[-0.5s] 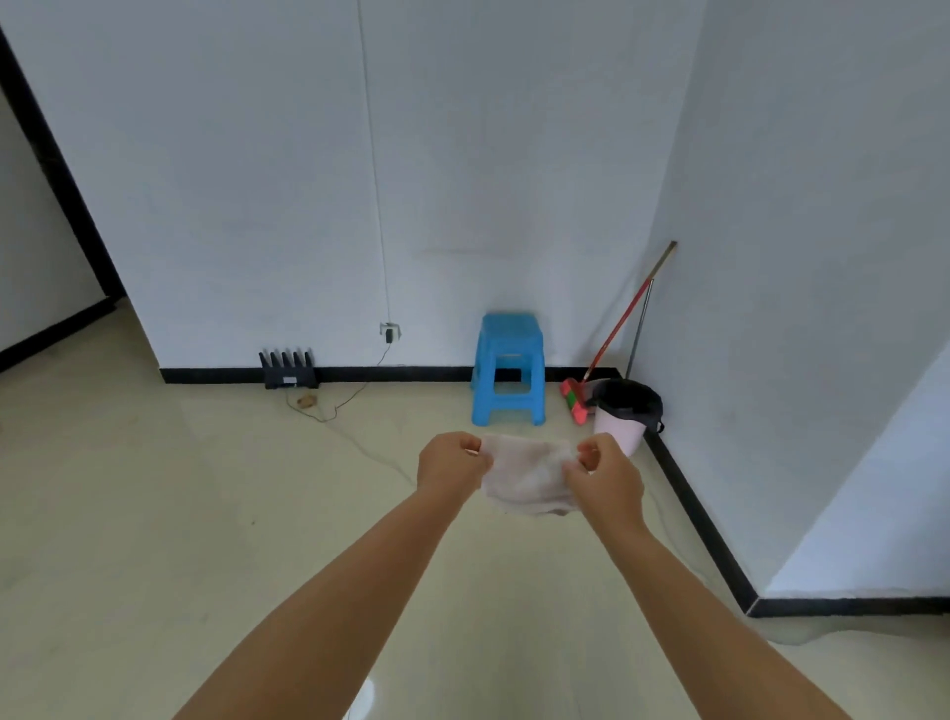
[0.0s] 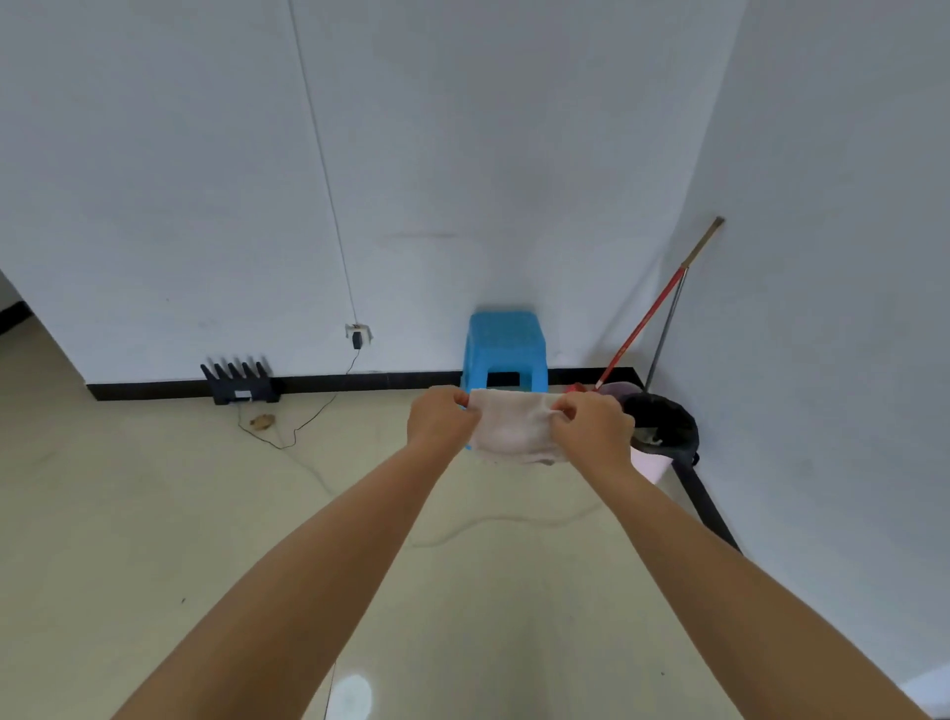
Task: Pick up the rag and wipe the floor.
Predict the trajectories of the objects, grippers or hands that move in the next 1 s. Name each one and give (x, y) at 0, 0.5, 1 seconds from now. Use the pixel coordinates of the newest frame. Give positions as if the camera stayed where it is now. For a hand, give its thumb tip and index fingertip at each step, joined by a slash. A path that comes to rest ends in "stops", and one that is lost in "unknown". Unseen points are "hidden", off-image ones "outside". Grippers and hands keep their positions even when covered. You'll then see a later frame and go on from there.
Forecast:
pale pinkish rag: (515, 425) (504, 293) (499, 271)
left hand: (468, 411)/(481, 414) (475, 289)/(475, 286) (479, 268)/(483, 268)
right hand: (565, 406)/(554, 407) (527, 284)/(523, 286) (515, 266)/(512, 270)

